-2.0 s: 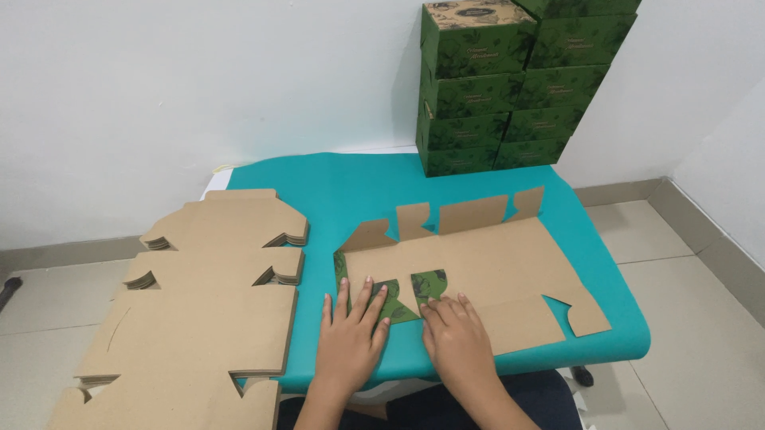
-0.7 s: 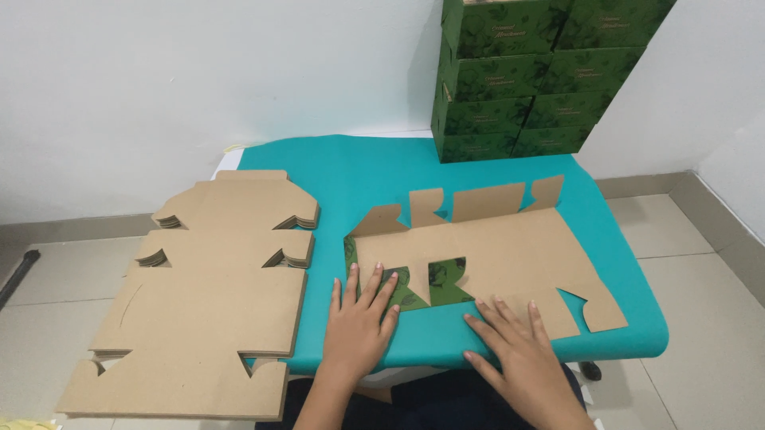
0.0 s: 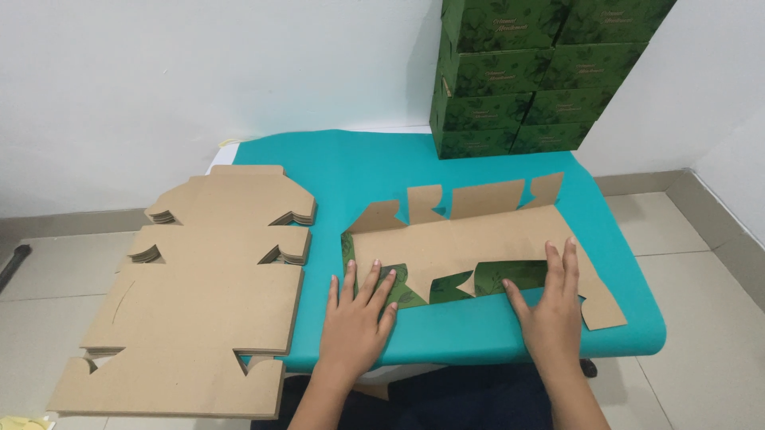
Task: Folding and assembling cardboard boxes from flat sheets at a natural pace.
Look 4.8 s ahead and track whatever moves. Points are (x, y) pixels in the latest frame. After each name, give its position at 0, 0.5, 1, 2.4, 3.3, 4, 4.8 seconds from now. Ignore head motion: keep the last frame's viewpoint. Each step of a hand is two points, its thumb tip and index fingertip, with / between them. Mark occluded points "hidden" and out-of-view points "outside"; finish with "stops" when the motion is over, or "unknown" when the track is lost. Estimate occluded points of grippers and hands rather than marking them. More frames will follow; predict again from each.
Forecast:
green and brown cardboard box blank: (478, 248) (476, 249) (473, 248) (459, 256) (451, 254) (447, 254) (448, 221)
left hand: (395, 304)/(390, 270) (395, 304)/(390, 271) (394, 304)/(390, 270) (506, 300)/(516, 270) (505, 308)/(514, 275) (502, 304)/(512, 274) (491, 256)/(503, 240)
right hand: (508, 286)/(553, 245) (483, 297)/(497, 275) (537, 319)/(562, 288) (590, 327)/(586, 314) (568, 315)/(597, 281) (517, 242)/(530, 209) (560, 286)/(554, 272)

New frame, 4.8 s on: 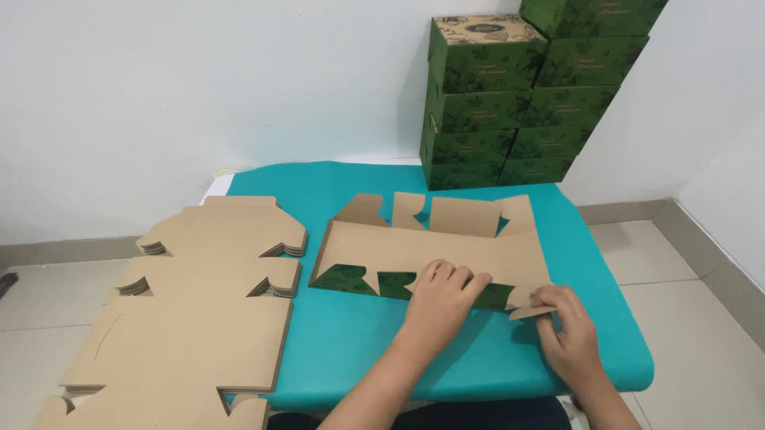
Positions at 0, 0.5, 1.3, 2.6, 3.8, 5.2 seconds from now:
green and brown cardboard box blank: (430, 254) (423, 247) (421, 248) (411, 249) (411, 252) (431, 251)
left hand: (472, 290)/(483, 274) (477, 277)/(484, 269) (482, 282)/(484, 263) (425, 273)/(431, 255) (431, 277)/(427, 285) (445, 296)/(439, 303)
right hand: (542, 319)/(536, 305) (507, 285)/(504, 269) (481, 293)/(489, 253) (491, 279)/(494, 274) (491, 281)/(494, 282) (553, 267)/(549, 252)

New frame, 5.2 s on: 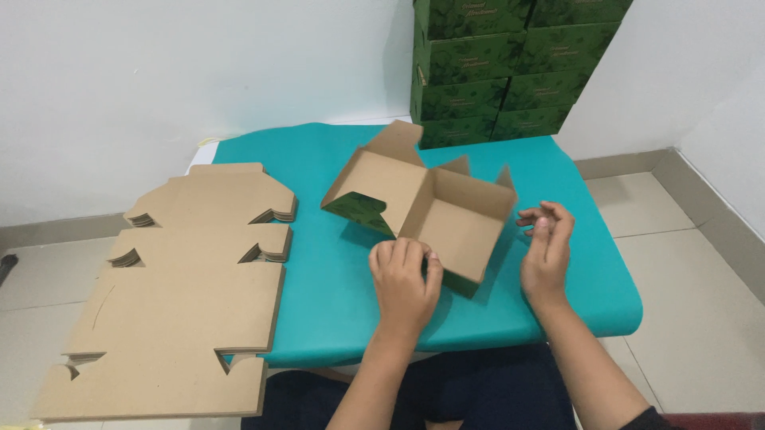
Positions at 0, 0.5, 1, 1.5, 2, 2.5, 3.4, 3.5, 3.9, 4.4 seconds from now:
green and brown cardboard box blank: (421, 209) (457, 238) (470, 201) stops
left hand: (436, 253)/(431, 260) (406, 240)/(427, 240) (466, 274)/(444, 232) (444, 254)/(445, 244) (447, 255)/(455, 240) (452, 261)/(453, 250) stops
right hand: (547, 219)/(543, 204) (513, 229)/(497, 214) (480, 245)/(475, 240) (487, 235)/(487, 226) (483, 237)/(472, 230) (485, 242)/(471, 237) (501, 234)/(479, 221) (503, 235)/(479, 222) (499, 240)/(475, 227) (487, 245)/(465, 236)

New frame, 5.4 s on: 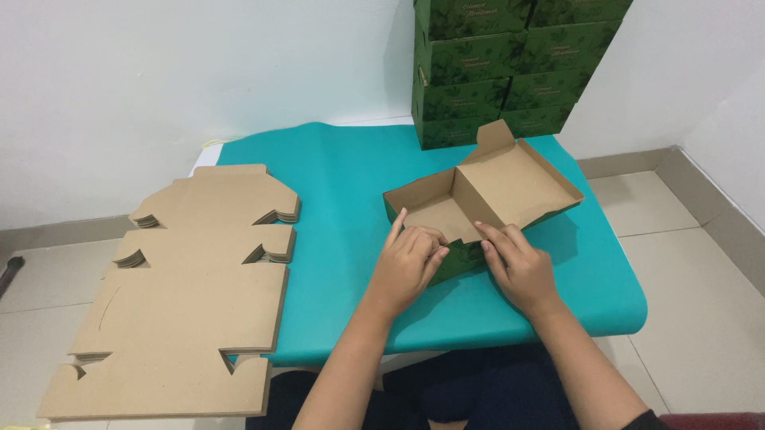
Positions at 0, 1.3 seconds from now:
left hand: (448, 245)/(430, 259) (454, 249)/(446, 253)

